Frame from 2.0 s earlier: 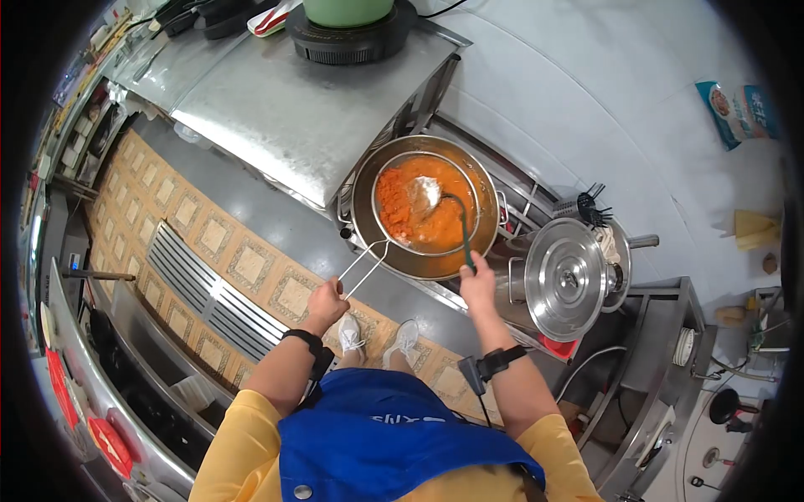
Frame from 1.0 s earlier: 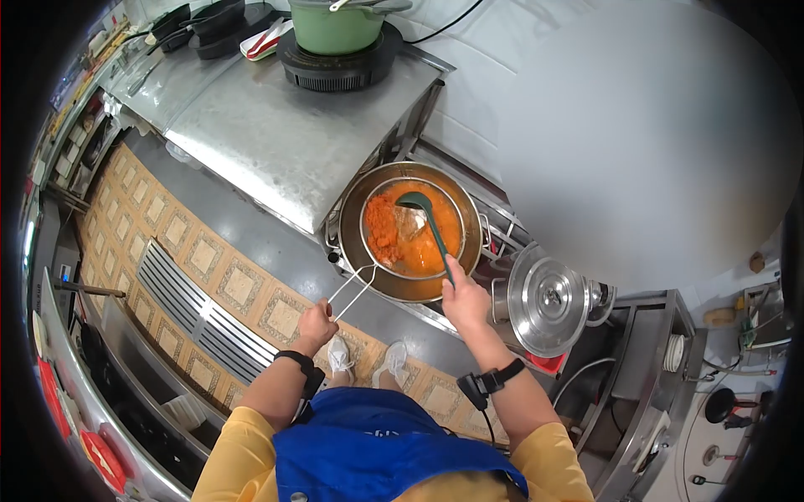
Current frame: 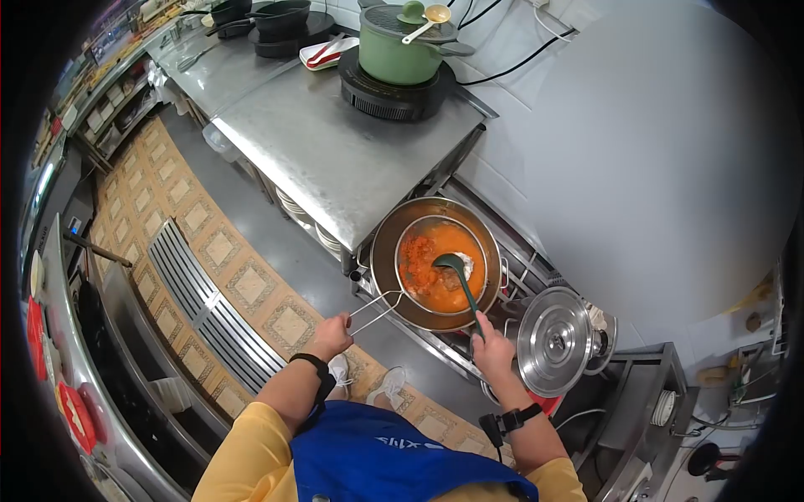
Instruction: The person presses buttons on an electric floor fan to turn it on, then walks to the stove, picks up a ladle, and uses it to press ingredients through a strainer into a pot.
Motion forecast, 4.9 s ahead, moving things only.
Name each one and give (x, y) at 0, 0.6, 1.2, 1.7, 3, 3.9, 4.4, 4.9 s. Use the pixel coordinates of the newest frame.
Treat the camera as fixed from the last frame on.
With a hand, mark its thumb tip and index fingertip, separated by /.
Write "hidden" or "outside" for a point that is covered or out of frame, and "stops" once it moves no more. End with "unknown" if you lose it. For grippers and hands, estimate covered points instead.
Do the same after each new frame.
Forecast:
dark green ladle: (465, 286) (451, 255) (461, 301) (450, 260) (440, 279) (449, 272) (471, 311) (455, 280)
right hand: (475, 339)/(479, 313) (451, 297)/(460, 276) (474, 347)/(478, 323) (450, 300)/(458, 279) (447, 319)/(453, 299) (456, 312)/(462, 294) (481, 349)/(485, 327) (461, 321)/(465, 301)

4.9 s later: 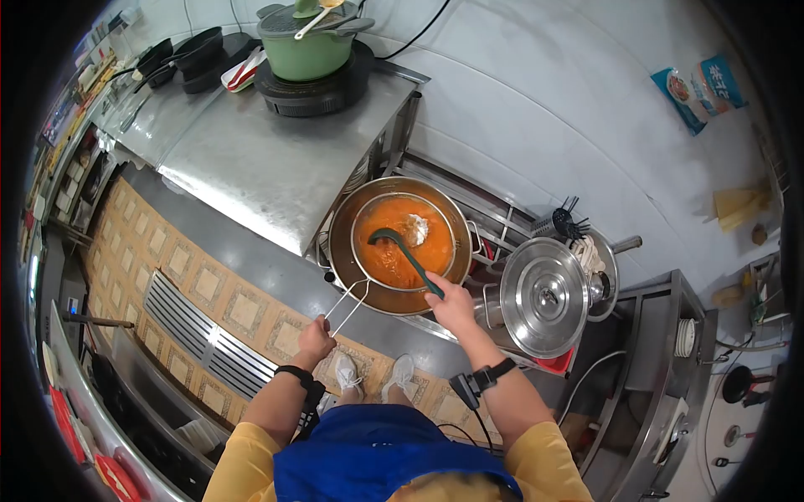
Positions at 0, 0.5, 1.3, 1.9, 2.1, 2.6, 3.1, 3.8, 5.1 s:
dark green ladle: (411, 259) (452, 283) (411, 275) (426, 275) (407, 256) (432, 281) (431, 277) (435, 282) (413, 273)
right hand: (427, 299)/(428, 278) (476, 318)/(473, 297) (436, 310)/(432, 289) (448, 310)/(446, 290) (425, 293)/(425, 272) (454, 317)/(454, 295) (446, 313)/(448, 291) (455, 317)/(457, 300) (436, 311)/(433, 289)

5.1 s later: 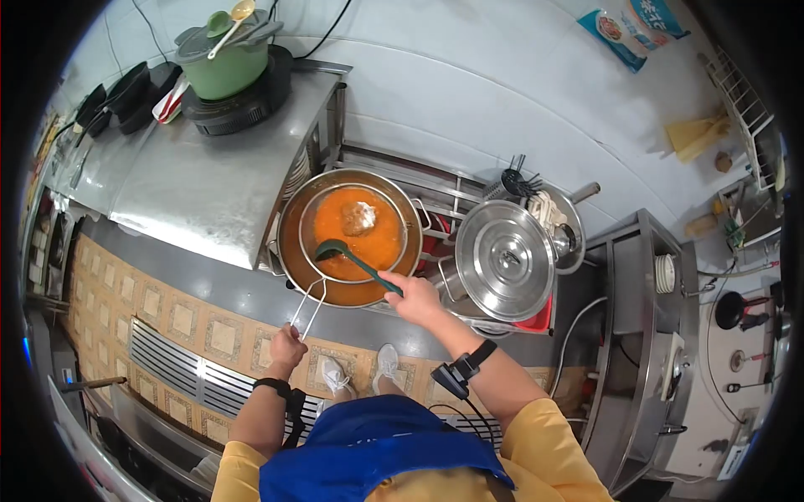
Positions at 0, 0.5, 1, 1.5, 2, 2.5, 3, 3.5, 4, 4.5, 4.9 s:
dark green ladle: (361, 262) (398, 277) (375, 270) (400, 216) (379, 243) (350, 261) (345, 262) (368, 269) (390, 264) (372, 231) (374, 221)
right hand: (391, 295)/(385, 274) (429, 301)/(418, 281) (406, 299)/(395, 277) (412, 252)/(417, 233) (390, 285)/(395, 261) (370, 314)/(371, 285) (368, 311)/(367, 283) (383, 318)/(388, 293) (400, 308)/(405, 285) (384, 268)/(388, 247) (387, 258)/(391, 238)

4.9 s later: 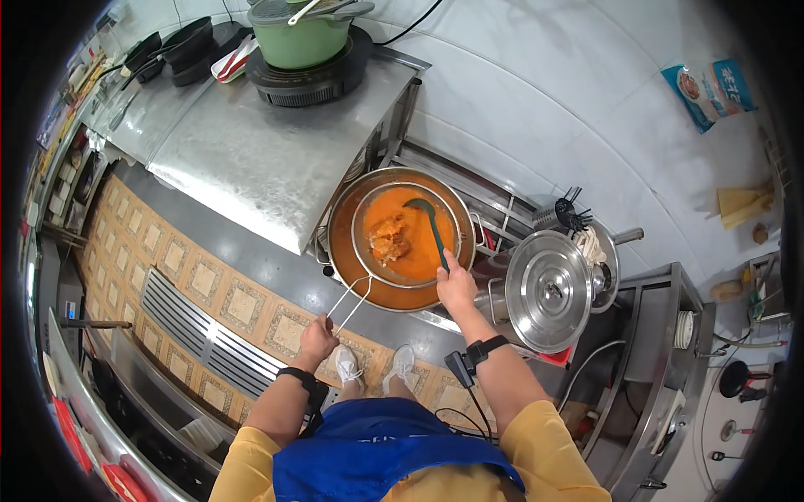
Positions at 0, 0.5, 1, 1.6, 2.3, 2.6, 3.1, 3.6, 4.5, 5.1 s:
dark green ladle: (435, 230) (454, 273) (448, 245) (445, 271) (446, 230) (428, 248) (455, 267) (444, 218) (453, 268) (454, 262)
right hand: (441, 270)/(449, 250) (462, 316)/(468, 297) (454, 283)/(461, 265) (451, 315)/(457, 298) (448, 268)/(455, 256) (441, 279)/(440, 272) (468, 307)/(472, 290) (453, 255)/(458, 239) (464, 308)/(468, 289) (457, 302)/(464, 284)

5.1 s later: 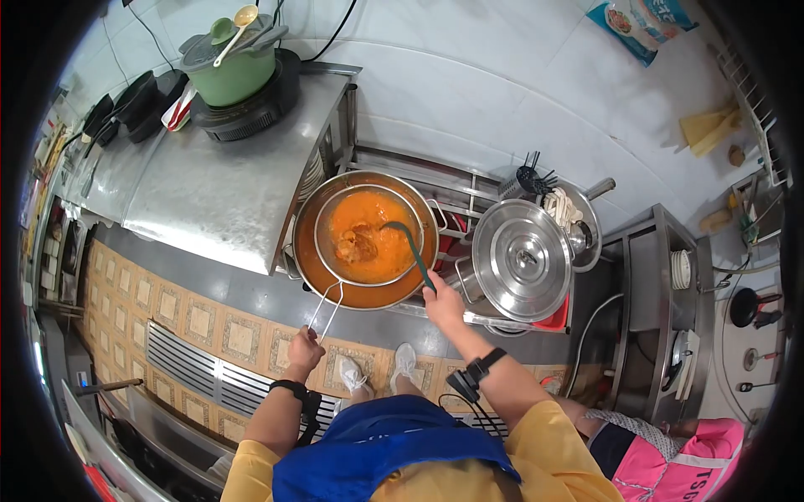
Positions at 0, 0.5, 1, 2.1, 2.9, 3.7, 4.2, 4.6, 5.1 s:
dark green ladle: (415, 251) (415, 263) (377, 220) (381, 222) (410, 240) (361, 236) (382, 242) (354, 218) (387, 239)
right hand: (426, 288)/(430, 270) (435, 301)/(435, 278) (397, 260)/(396, 238) (396, 256)/(398, 235) (430, 279)/(429, 256) (376, 268)/(378, 249) (408, 276)/(403, 254) (366, 255)/(370, 234) (413, 282)/(409, 260)

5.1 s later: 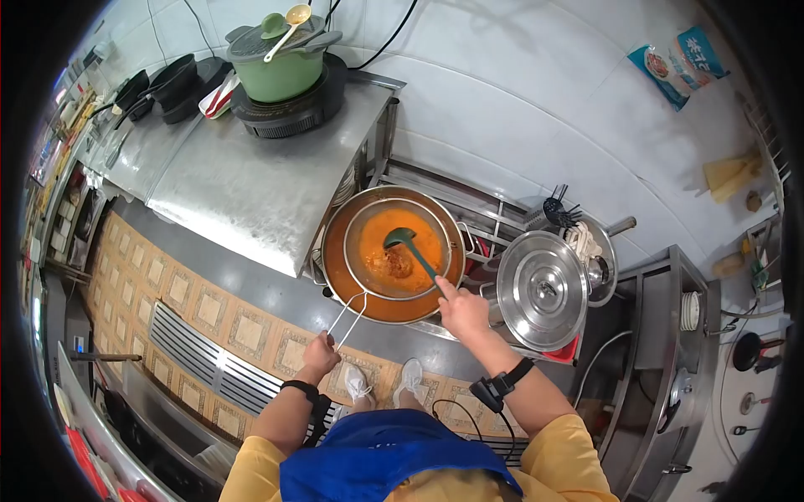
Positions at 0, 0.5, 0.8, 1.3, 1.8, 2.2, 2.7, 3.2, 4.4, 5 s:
dark green ladle: (420, 257) (420, 232) (441, 265) (442, 294) (442, 240) (443, 279) (437, 271) stops
right hand: (440, 302)/(439, 280) (432, 267)/(435, 248) (449, 300)/(454, 283) (457, 328)/(459, 309) (449, 277)/(455, 261) (452, 314)/(457, 300) (451, 308)/(454, 289) (444, 301)/(447, 287) (452, 300)/(455, 283) (457, 307)/(459, 287)

